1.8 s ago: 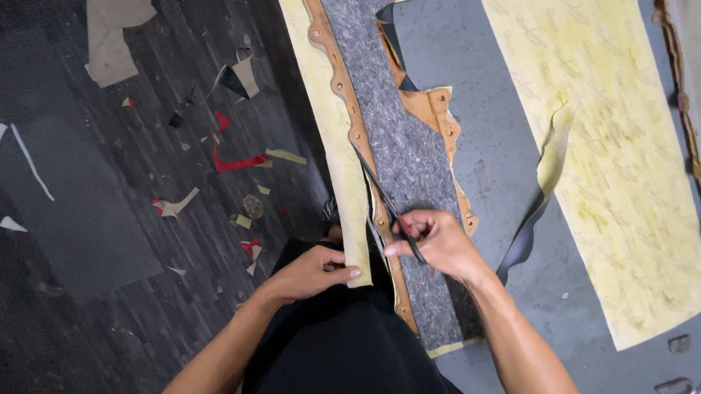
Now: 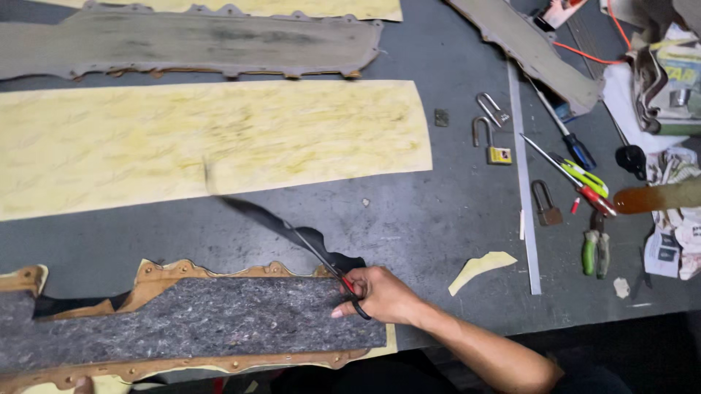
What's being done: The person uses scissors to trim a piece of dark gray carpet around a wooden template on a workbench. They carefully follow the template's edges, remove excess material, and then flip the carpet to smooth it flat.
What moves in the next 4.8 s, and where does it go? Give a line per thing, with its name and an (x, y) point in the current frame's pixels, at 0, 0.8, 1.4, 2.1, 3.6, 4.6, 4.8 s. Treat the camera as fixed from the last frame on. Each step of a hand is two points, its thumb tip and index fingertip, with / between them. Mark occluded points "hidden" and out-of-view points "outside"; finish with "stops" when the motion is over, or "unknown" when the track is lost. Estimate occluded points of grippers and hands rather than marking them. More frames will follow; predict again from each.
red and black scissors: (332, 269) (319, 324) (305, 338) (301, 343) (284, 292) (277, 333) (278, 340)
felt-backed panel with dark gray cover: hidden (261, 270) (268, 273) (269, 275) (255, 286) stops
long yellow-backed offcut strip: hidden (119, 335) (118, 340) (122, 339) (123, 355) stops
wavy black and yellow offcut strip: (296, 233) (328, 207) stops
right hand: (335, 317)/(356, 301) (342, 363)/(340, 346) (326, 371)/(330, 360) (319, 382)/(325, 371) (315, 312)/(310, 295) (295, 365)/(296, 347) (292, 374)/(296, 358)

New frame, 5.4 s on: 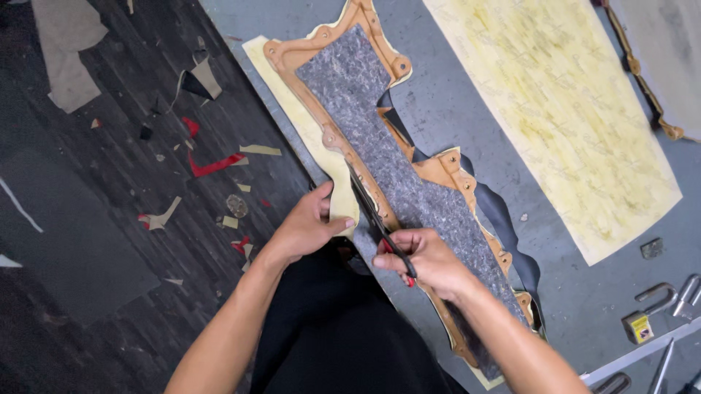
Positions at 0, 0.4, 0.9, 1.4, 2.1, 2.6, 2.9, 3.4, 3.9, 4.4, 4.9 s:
red and black scissors: (382, 230) (383, 226) (397, 213) (402, 199) (375, 201) (357, 225) (362, 215) (381, 192) (370, 175) (347, 146) (338, 131)
felt-backed panel with dark gray cover: (414, 202) (410, 201) (411, 199) (409, 192) (408, 192) (415, 209) (419, 204) (423, 190) (422, 205) (426, 194) (426, 194)
long yellow-backed offcut strip: (309, 134) (314, 139) (314, 143) (314, 150) (316, 149) (325, 150) (334, 154) (342, 161) (345, 171) (340, 175) (327, 166)
left hand: (353, 225)/(355, 191) (352, 225)/(354, 189) (353, 229)/(353, 190) (355, 235)/(355, 196) (347, 238)/(346, 196) (344, 244)/(348, 210) (343, 247)/(350, 215) (349, 251)/(362, 214) (348, 251)/(362, 219) (341, 250)/(362, 210) (334, 251)/(351, 209)
right hand: (377, 262)/(380, 256) (385, 256)/(389, 259) (402, 247)/(404, 243) (411, 235)/(412, 219) (381, 247)/(389, 233) (342, 257)/(349, 249) (350, 248)/(356, 241) (381, 228)/(385, 220) (370, 208)/(376, 203) (345, 178)/(354, 177) (326, 152)/(337, 155)

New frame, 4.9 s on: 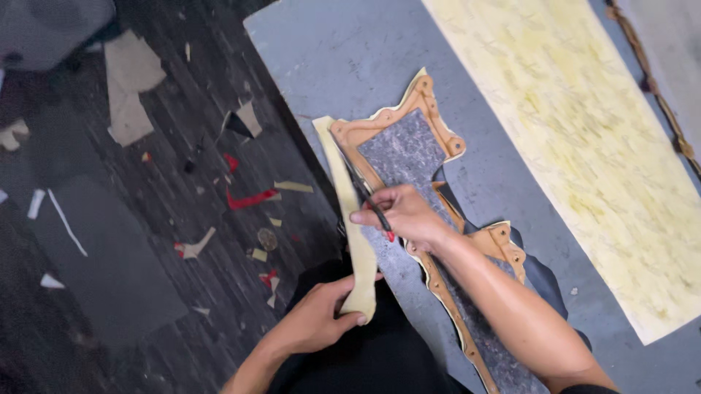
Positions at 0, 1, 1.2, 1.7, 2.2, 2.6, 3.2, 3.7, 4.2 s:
red and black scissors: (367, 197) (559, 370) outside outside outside outside outside outside outside
felt-backed panel with dark gray cover: (455, 263) (455, 263) (463, 265) (463, 268) (453, 267) (478, 285) (491, 312) (499, 304) (504, 314)
long yellow-backed offcut strip: (353, 219) (250, 240) (250, 240) (250, 240) hidden hidden hidden hidden hidden
left hand: (363, 320)/(380, 276) (401, 270)/(401, 259) (428, 300)/(426, 299) (433, 323)/(427, 327) (473, 365)/(474, 358) outside outside outside outside
right hand: (356, 219)/(365, 218) (536, 389)/(527, 372) outside outside outside outside outside outside (410, 385)/(400, 390)

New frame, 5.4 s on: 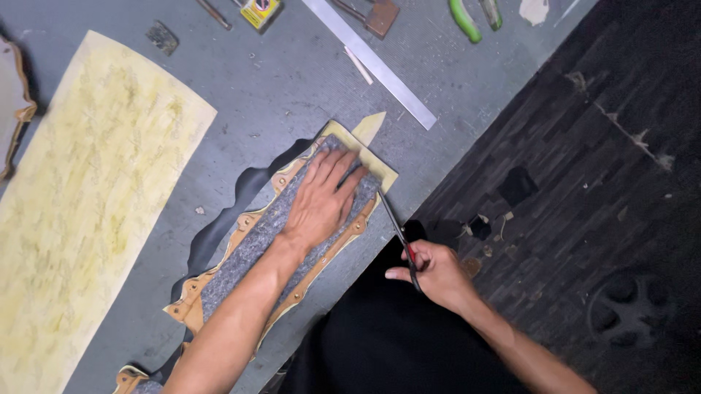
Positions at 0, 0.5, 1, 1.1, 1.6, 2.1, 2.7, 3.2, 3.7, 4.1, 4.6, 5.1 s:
red and black scissors: (400, 235) (415, 222) (416, 218) (415, 218) (421, 205) (416, 209) (446, 250) (430, 232) (435, 225) (431, 230) (424, 233) (428, 219)
felt-backed panel with dark gray cover: (219, 295) (240, 290) (243, 287) (243, 285) (237, 288) (235, 298) (237, 310) (236, 311) (242, 310) (242, 306) (240, 314) (241, 307)
left hand: (349, 190)/(361, 170) (350, 187)/(370, 177) (359, 180)/(377, 157) (359, 184)/(372, 165) (356, 187)/(362, 172) (358, 181)/(363, 167) (369, 208)/(382, 193) (382, 212)/(384, 202) (383, 208)/(381, 200) (381, 203)/(380, 195) stops
right hand: (389, 274)/(403, 263) (415, 266)/(427, 255) (420, 264)/(430, 251) (419, 262)/(429, 249) (429, 250)/(440, 236) (427, 256)/(434, 240) (452, 298)/(453, 278) (437, 278)/(436, 256) (445, 268)/(445, 246) (435, 273)/(439, 256) (425, 279)/(429, 265) (430, 263)/(438, 247)

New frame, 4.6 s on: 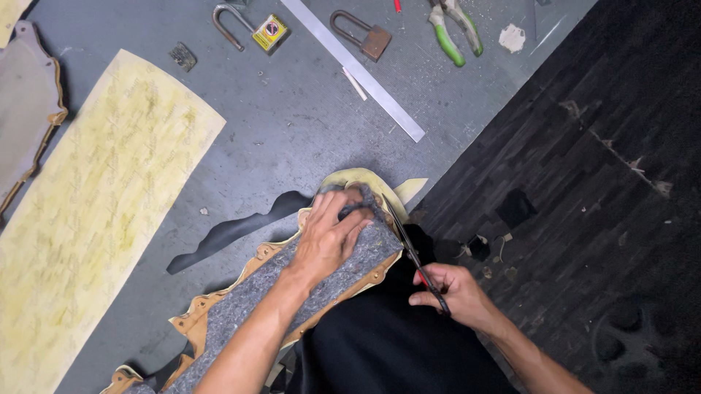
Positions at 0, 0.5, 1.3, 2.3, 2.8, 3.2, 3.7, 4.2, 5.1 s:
red and black scissors: (413, 254) (416, 238) (408, 207) (387, 150) (390, 154) (383, 144) (361, 151) (363, 151) (301, 119)
felt-backed panel with dark gray cover: (225, 323) (228, 318) (229, 322) (238, 305) (240, 310) (229, 296) stops
wavy black and yellow offcut strip: (268, 216) (268, 216) (268, 216) (268, 216) (268, 216) (230, 167) (248, 163) (238, 167) outside
left hand: (370, 224)/(369, 215) (369, 222)/(368, 212) (360, 218)/(363, 208) (358, 214)/(370, 199) (361, 201)/(362, 189) (316, 158)/(299, 131) (308, 146)/(313, 128) (302, 145)/(304, 130) outside
right hand: (411, 300)/(416, 286) (418, 284)/(426, 269) (427, 251)/(430, 231) (460, 169)/(458, 144) (458, 169)/(451, 150) (451, 158)/(440, 137) (436, 161)/(423, 121) (432, 160)/(419, 126) (388, 122)/(372, 64)

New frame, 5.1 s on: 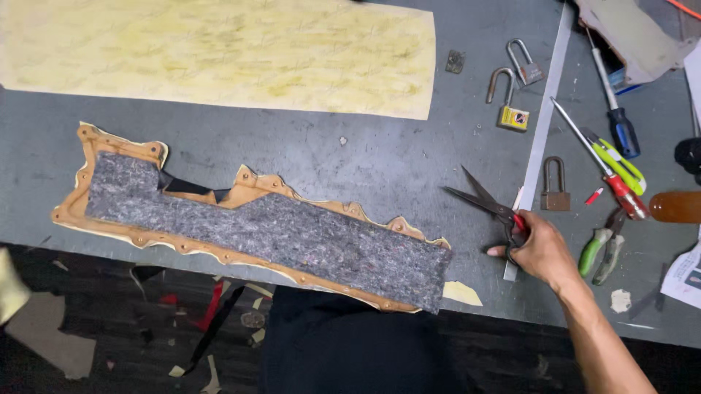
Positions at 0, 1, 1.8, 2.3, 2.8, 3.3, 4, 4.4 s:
felt-backed panel with dark gray cover: (252, 224) (262, 232) (253, 212) (256, 213) (275, 203) (267, 206) (271, 202) (278, 208)
wavy black and yellow offcut strip: (9, 287) hidden hidden (104, 318) stops
left hand: (21, 338)/(5, 323) (243, 180)/(248, 177) (223, 186)/(221, 178) (203, 267)/(209, 254) (337, 227)/(336, 193) (171, 190)/(155, 161) (131, 191)/(113, 166) (217, 212)/(200, 190)
right hand: (491, 257)/(515, 221) (456, 266)/(475, 260) (482, 264)/(494, 253) (441, 278)/(439, 265) (329, 230)/(326, 200) (385, 233)/(402, 200) (389, 233)/(411, 201) (391, 234)/(412, 201)

